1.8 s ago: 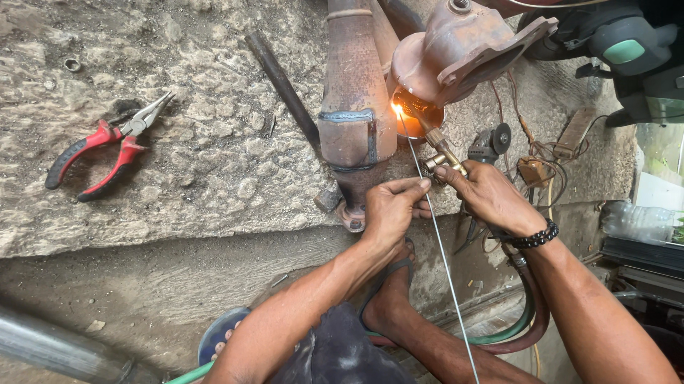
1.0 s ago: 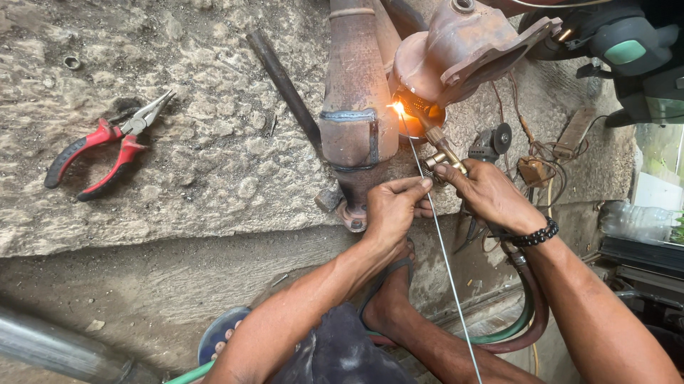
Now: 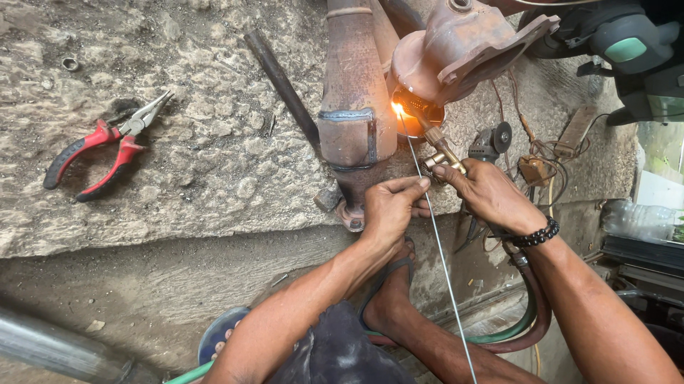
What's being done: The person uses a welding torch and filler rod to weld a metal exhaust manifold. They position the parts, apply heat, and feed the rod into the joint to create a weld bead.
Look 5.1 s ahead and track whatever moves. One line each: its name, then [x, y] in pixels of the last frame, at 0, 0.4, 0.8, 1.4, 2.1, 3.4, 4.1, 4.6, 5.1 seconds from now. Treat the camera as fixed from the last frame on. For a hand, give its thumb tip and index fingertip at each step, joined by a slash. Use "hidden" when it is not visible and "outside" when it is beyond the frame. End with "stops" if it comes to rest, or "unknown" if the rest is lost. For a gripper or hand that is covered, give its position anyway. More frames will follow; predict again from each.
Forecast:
gas welding torch: [451, 157] [452, 160] [453, 159] [521, 230] [449, 193] [418, 177] [396, 190] stops
thin filler rod: [439, 246] [438, 248] [438, 252] [410, 265] [227, 198] [90, 177] stops
red-handled needle-nose pliers: [116, 137] [116, 137] [116, 137] [116, 137] [116, 137] [154, 155] outside [547, 2] [557, 48]
cut-open exhaust manifold with oval flange: [445, 61] [445, 61] [445, 61] [445, 61] [445, 61] [445, 61] [445, 61] [448, 81] [470, 98]
left hand: [428, 182]/[430, 180] [427, 181]/[429, 180] [434, 199]/[433, 198] [409, 285]/[412, 279] [225, 256]/[222, 232] [172, 183]/[140, 181] [572, 30]/[534, 5] [587, 12]/[543, 17] [577, 66]/[560, 69]
right hand: [406, 242]/[378, 242] [409, 242]/[372, 240] [400, 256]/[390, 258] [542, 262]/[519, 268] [502, 204]/[496, 230] [495, 220]/[494, 206] [378, 272]/[362, 270] [377, 274]/[365, 278] [372, 266]/[358, 272]

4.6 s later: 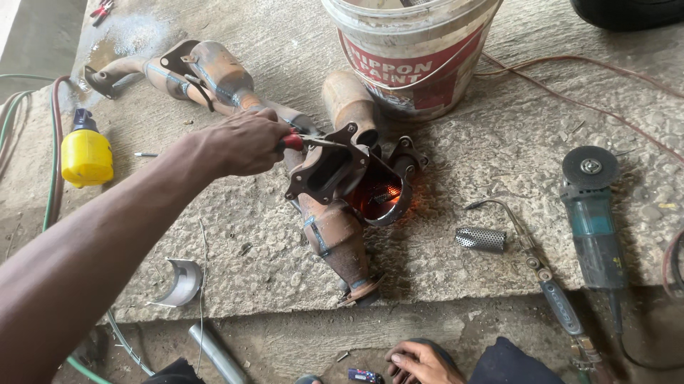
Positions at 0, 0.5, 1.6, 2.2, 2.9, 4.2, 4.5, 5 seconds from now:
red-handled needle-nose pliers: [298, 142] [317, 157] outside [83, 369] outside [210, 341] [213, 336] [202, 334]
cut-open exhaust manifold with oval flange: [358, 178] [365, 185] [152, 203] [163, 303] [200, 321] [251, 273] [251, 273] [227, 277]
curved metal cover piece: [180, 284] [180, 284] [180, 284] [180, 284] [180, 284] hidden [200, 209] [233, 219]
left hand: [290, 146]/[298, 150] [320, 163]/[303, 174] [169, 311]/[156, 314] [103, 378]/[103, 378] outside [207, 363]/[209, 355] [209, 359]/[212, 352] [199, 347]/[208, 344]
right hand: [395, 356]/[387, 360] [398, 349]/[389, 354] [392, 375]/[389, 382] [361, 382]/outside [350, 304]/[350, 303] unknown

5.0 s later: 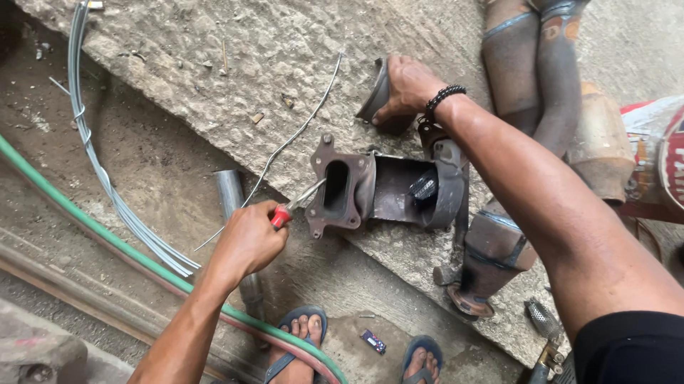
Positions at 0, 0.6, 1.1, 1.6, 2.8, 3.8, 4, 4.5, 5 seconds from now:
red-handled needle-nose pliers: [284, 212] [273, 192] [276, 193] [252, 215] [282, 262] [303, 269] [303, 269] [303, 271] [308, 275]
cut-open exhaust manifold with oval flange: [390, 190] [381, 171] [371, 169] [366, 164] stops
curved metal cover piece: [383, 96] [420, 52] [412, 162] [396, 162] [420, 116] [394, 161] stops
left hand: [276, 227]/[278, 226] [266, 213]/[262, 212] [268, 217]/[270, 211] [241, 242]/[247, 238] [264, 282]/[259, 285] [283, 288]/[277, 291] [284, 288]/[279, 292] [283, 290]/[278, 292] [289, 292]/[285, 297]
right hand: [376, 125]/[391, 72] [405, 98]/[409, 11] [399, 224]/[387, 136] [383, 220]/[370, 140] [391, 176]/[387, 107] [385, 221]/[371, 145] stops

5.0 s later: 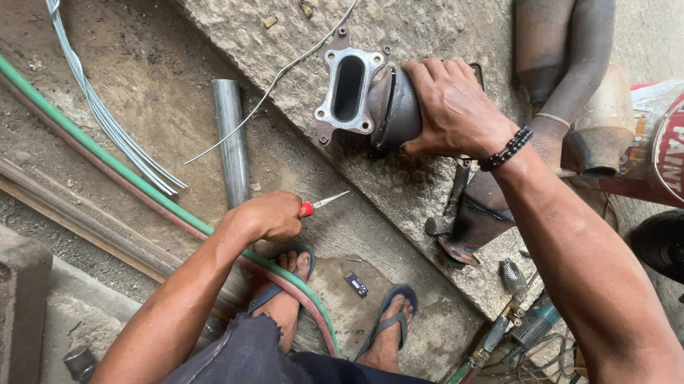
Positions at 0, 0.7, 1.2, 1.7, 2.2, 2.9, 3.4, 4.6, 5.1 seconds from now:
red-handled needle-nose pliers: [309, 208] [310, 210] [310, 210] [309, 212] [312, 211] [311, 212] [333, 234] [312, 227] [312, 227]
cut-open exhaust manifold with oval flange: [378, 101] [378, 101] [378, 101] [378, 101] [378, 101] [378, 101] [378, 101] [385, 109] [398, 110]
curved metal cover piece: [407, 108] [403, 109] [401, 108] [400, 108] [398, 109] [405, 111] [398, 110] [413, 114] [421, 115]
left hand: [288, 222]/[282, 227] [287, 224]/[282, 229] [288, 225]/[282, 230] [288, 226]/[281, 230] [290, 225]/[284, 229] [292, 228]/[287, 230] [324, 234]/[325, 225] [385, 140]/[412, 80] [384, 149]/[413, 79]
right hand: [404, 153]/[404, 67] [397, 154]/[401, 72] [398, 154]/[403, 72] [398, 155]/[402, 72] [399, 155]/[404, 64] [408, 154]/[430, 44] [573, 287]/[587, 286] [442, 130]/[443, 109] [553, 131]/[556, 99]

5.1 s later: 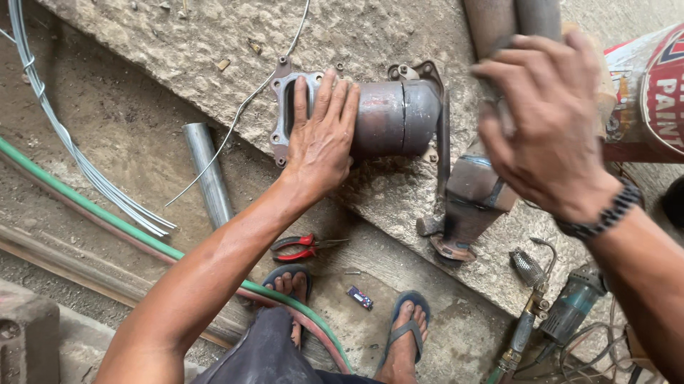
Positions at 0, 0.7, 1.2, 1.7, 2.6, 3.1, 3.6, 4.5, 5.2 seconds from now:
gas welding torch: [533, 303] [539, 303] [546, 311] [533, 312] [485, 316] [471, 332] [482, 316] [426, 196] [416, 193]
thin filler rod: [242, 107] [242, 107] [242, 107] [242, 107] [242, 107] [242, 107] [242, 107] [235, 101] [207, 136]
small dark blue lighter: [359, 298] [359, 298] [369, 279] [385, 250] [380, 232] [392, 245] [386, 266] [351, 355] [351, 355]
left hand: [347, 156]/[355, 85] [348, 299]/[359, 292] [371, 299]/[368, 299] [390, 258]/[394, 249] [382, 207]/[388, 214] [387, 208]/[400, 239] [382, 249]/[386, 273] [199, 146]/[203, 139] [161, 166]/[160, 156]
right hand: [484, 108]/[478, 76] [533, 312]/[564, 318] [537, 321]/[549, 322] unknown

